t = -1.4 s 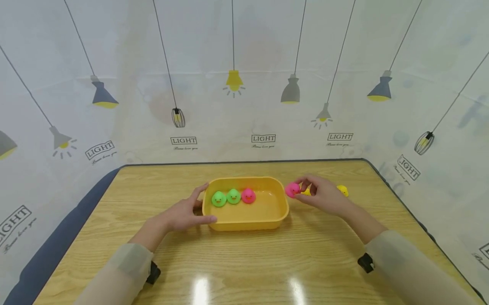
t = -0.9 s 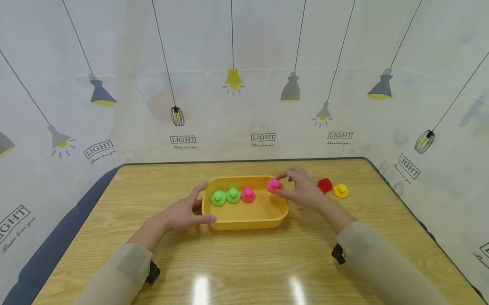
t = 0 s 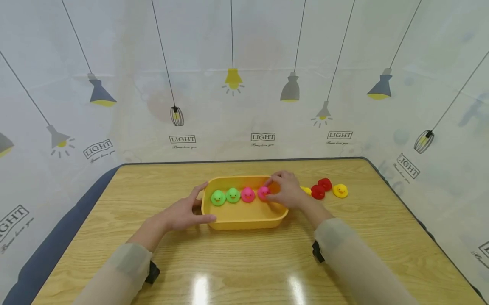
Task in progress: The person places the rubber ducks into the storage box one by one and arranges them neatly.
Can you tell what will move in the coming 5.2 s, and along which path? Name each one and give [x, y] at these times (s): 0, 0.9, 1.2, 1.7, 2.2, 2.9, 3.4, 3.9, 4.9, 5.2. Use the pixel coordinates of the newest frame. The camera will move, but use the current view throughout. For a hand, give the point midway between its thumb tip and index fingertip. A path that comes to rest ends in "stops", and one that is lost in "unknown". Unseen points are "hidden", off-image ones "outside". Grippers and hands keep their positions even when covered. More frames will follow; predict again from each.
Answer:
right hand: [264, 191] [263, 192] [263, 192] [263, 192] [263, 192] [263, 188] [280, 182] [305, 193] [339, 187] [337, 186]

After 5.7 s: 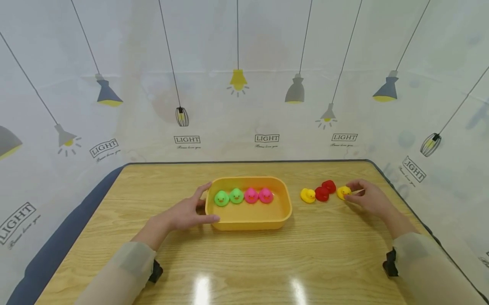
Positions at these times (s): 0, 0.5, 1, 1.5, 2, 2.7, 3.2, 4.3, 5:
yellow rubber duck: [344, 192] [344, 192] [326, 189] [291, 192] [259, 199] [231, 208] [226, 213] [221, 212] [221, 212]
right hand: [340, 189] [341, 189] [323, 186] [290, 190] [258, 196] [232, 205] [227, 209] [224, 208] [232, 203]

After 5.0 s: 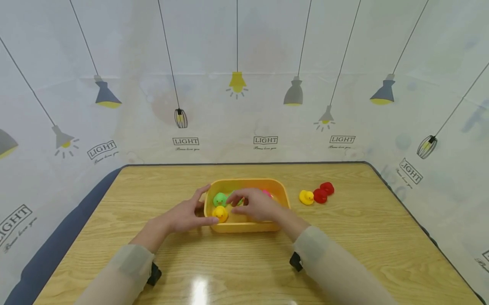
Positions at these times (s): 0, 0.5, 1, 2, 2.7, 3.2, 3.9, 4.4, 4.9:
yellow rubber duck: [306, 197] [306, 197] [306, 197] [306, 197] [306, 198] [305, 199] [304, 196] [290, 193] [267, 201]
right hand: [231, 205] [258, 201] [295, 198] [310, 192] [306, 195] [304, 197] [302, 193] [289, 191] [266, 199]

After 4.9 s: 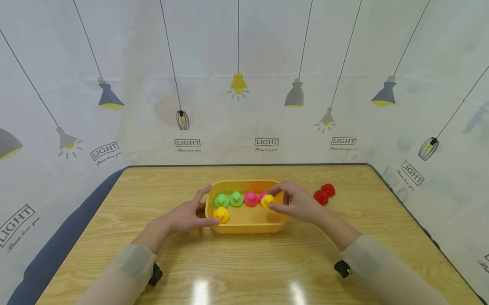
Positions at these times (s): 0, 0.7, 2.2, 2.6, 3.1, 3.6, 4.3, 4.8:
yellow rubber duck: [267, 202] [245, 211] [237, 214] stops
right hand: [267, 200] [245, 207] [238, 210] [238, 209] [241, 208] [254, 203] [290, 199] [310, 199]

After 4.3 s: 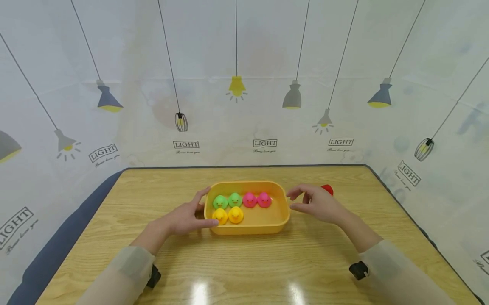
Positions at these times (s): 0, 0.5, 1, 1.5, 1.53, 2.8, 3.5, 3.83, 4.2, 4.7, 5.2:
red rubber duck: [319, 198] [319, 198] [319, 198] [319, 198] [319, 198] [316, 202] [314, 204] [314, 203] [314, 203] [305, 195] [288, 193]
right hand: [288, 200] [308, 200] [322, 199] [321, 196] [320, 196] [317, 200] [313, 202] [312, 202] [312, 200] [304, 193] [289, 192]

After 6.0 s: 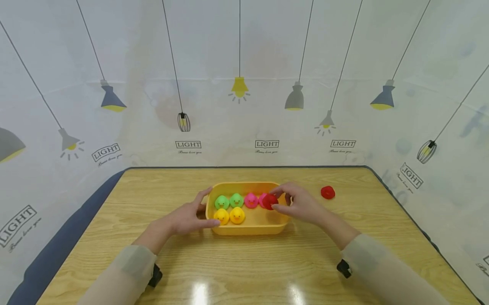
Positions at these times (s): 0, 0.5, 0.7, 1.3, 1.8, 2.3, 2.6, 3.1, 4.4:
red rubber duck: [270, 202] [259, 205] [257, 206] [253, 207] [254, 209] [254, 215] stops
right hand: [270, 200] [260, 202] [258, 203] [255, 204] [255, 205] [255, 210] stops

